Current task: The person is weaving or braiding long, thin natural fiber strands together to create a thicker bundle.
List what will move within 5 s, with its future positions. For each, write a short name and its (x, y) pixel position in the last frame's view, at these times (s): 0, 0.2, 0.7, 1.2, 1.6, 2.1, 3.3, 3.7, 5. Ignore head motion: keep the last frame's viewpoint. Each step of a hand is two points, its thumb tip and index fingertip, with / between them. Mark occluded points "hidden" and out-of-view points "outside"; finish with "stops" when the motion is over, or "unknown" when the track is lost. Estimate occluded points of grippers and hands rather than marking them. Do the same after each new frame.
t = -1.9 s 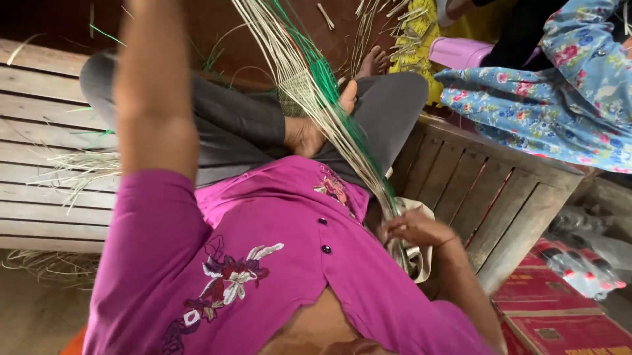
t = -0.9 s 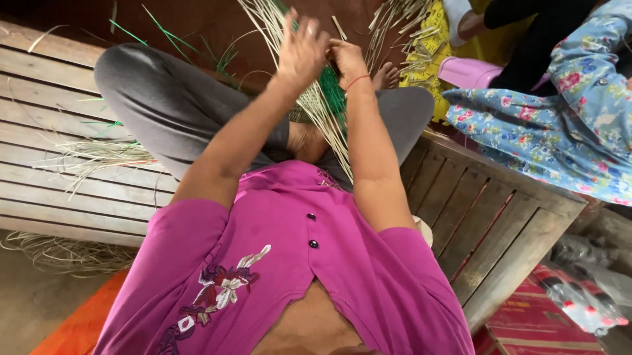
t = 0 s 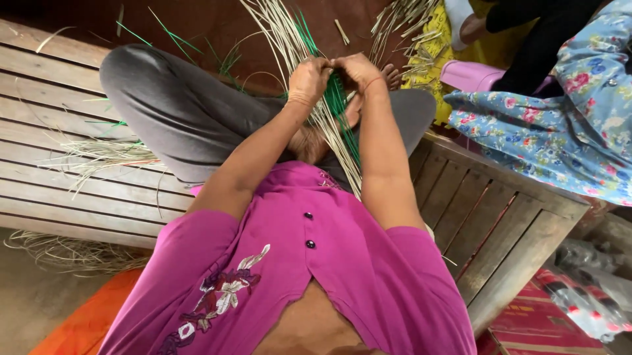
partly woven basket with long straw and green strands: (326, 97) (326, 96) (329, 102) (325, 97) (329, 99) (325, 92) (332, 97) (332, 112) (317, 88)
single green fiber strand: hidden hidden (315, 21) (290, 27) (374, 37) (305, 17) hidden hidden (237, 39)
left hand: (329, 67)/(330, 66) (328, 68)/(328, 67) (324, 67)/(321, 68) (317, 56)/(311, 56) (338, 66)/(329, 63) (319, 59)/(311, 59) (325, 57)/(319, 57) (333, 71)/(329, 69) (288, 80)/(286, 79)
right hand: (328, 60)/(331, 67) (329, 59)/(326, 60) (312, 56)/(305, 60) (338, 39)/(334, 51) (419, 0)/(419, 2) (323, 52)/(330, 68) (345, 47)/(345, 46) (322, 61)/(314, 64) (327, 38)/(325, 39)

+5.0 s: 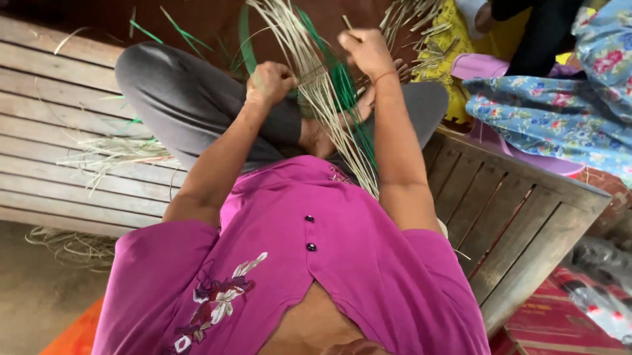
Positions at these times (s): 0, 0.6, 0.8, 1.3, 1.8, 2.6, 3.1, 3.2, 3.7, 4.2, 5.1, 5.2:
partly woven basket with long straw and green strands: (326, 87) (326, 84) (327, 86) (327, 83) (328, 79) (323, 79) (320, 77) (313, 69) (320, 64) (305, 69) (311, 71) (310, 73)
single green fiber strand: (245, 39) (310, 76) (308, 59) (305, 59) (292, 82) (294, 78) hidden hidden hidden hidden hidden hidden
left hand: (296, 80)/(294, 79) (285, 79)/(287, 76) (272, 54)/(278, 58) (273, 60)/(271, 55) (239, 67)/(252, 69) (126, 99)/(127, 109) (308, 62)/(294, 65) (303, 63)/(289, 68) (304, 59)/(293, 57) (288, 67)/(286, 60) (287, 65)/(283, 65) (288, 63)/(282, 67)
right hand: (336, 36)/(333, 37) (340, 54)/(339, 58) (340, 52)/(340, 57) (341, 50)/(341, 51) (340, 45)/(340, 45) (338, 44)/(337, 47) (347, 83)/(334, 56) (320, 84)/(307, 71) (342, 44)/(333, 36) (297, 63)/(298, 61) (306, 64)/(308, 65) (297, 68)/(302, 67)

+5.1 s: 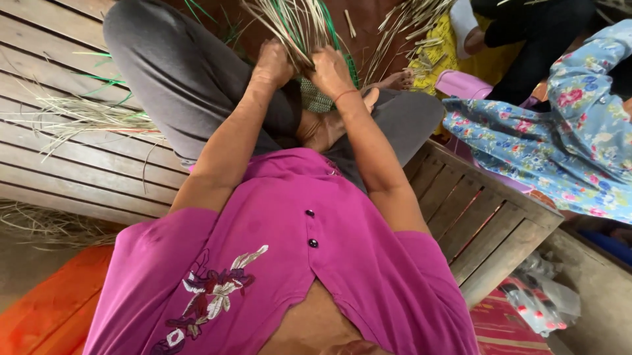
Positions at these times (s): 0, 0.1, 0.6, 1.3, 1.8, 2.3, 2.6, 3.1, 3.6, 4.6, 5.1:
left hand: (288, 65)/(283, 64) (288, 63)/(283, 66) (296, 64)/(291, 66) (308, 64)/(301, 64) (303, 74)/(297, 70) (300, 70)/(295, 71) (302, 72)/(297, 77) (304, 74)/(298, 75) (300, 72)/(300, 76) (304, 69)/(300, 71) (306, 69)/(302, 73)
right hand: (312, 70)/(313, 71) (303, 73)/(308, 72) (307, 60)/(320, 61) (313, 63)/(319, 59) (318, 54)/(323, 59) (314, 78)/(319, 67) (315, 64)/(328, 62) (314, 53)/(327, 58) (321, 65)/(330, 65) (321, 79)/(330, 77) (324, 70)/(336, 70)

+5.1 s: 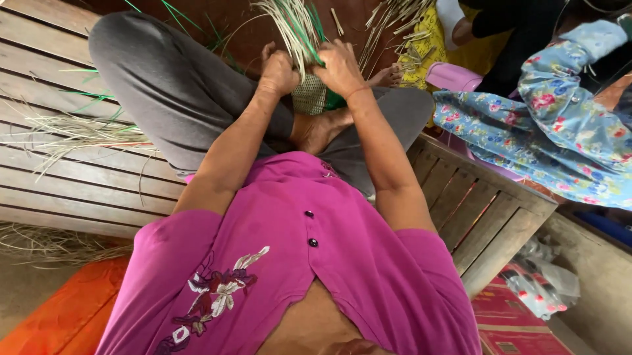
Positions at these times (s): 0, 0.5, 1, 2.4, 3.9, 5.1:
right hand: (313, 69)/(324, 69) (313, 60)/(328, 63) (311, 57)/(324, 57) (321, 73)/(329, 73) (325, 60)/(332, 62) (325, 75)/(333, 73)

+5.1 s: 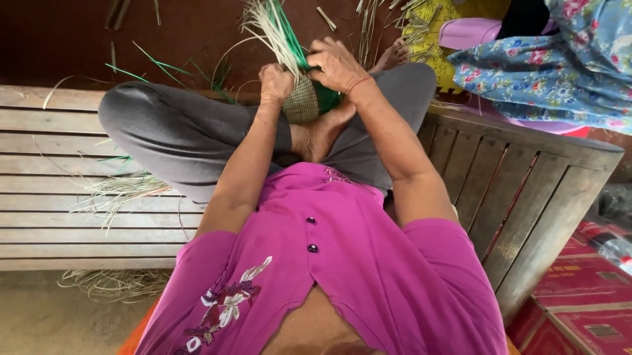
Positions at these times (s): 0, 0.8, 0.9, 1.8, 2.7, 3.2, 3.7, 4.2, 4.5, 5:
left hand: (290, 74)/(285, 79) (291, 76)/(289, 74) (296, 78)/(292, 77) (291, 72)/(290, 76) (297, 72)/(299, 67) (295, 66)/(294, 72) (300, 72)/(298, 67) (297, 67)/(286, 72) (300, 61)/(301, 67) (302, 60)/(294, 65)
right hand: (308, 74)/(315, 70) (309, 58)/(314, 59) (297, 49)/(303, 53) (310, 61)/(308, 55) (315, 61)/(326, 57) (309, 58)/(309, 54) (310, 45)/(306, 53) (308, 49)/(308, 52) (310, 61)/(314, 53) (313, 64)/(311, 53)

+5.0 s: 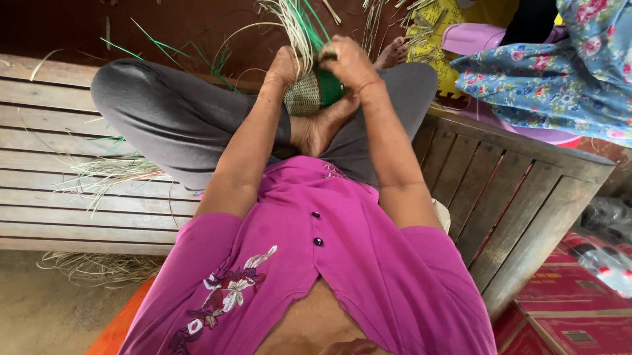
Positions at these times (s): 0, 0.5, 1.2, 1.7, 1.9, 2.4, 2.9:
left hand: (306, 59)/(299, 64) (309, 62)/(303, 63) (294, 54)/(294, 55) (294, 71)/(299, 73) (297, 68)/(299, 70) (300, 64)/(301, 65) (304, 64)/(302, 70)
right hand: (318, 64)/(317, 53) (312, 46)/(315, 47) (308, 55)/(308, 46) (319, 40)/(315, 38) (308, 48)/(309, 47) (319, 54)/(318, 54) (317, 57)/(318, 57)

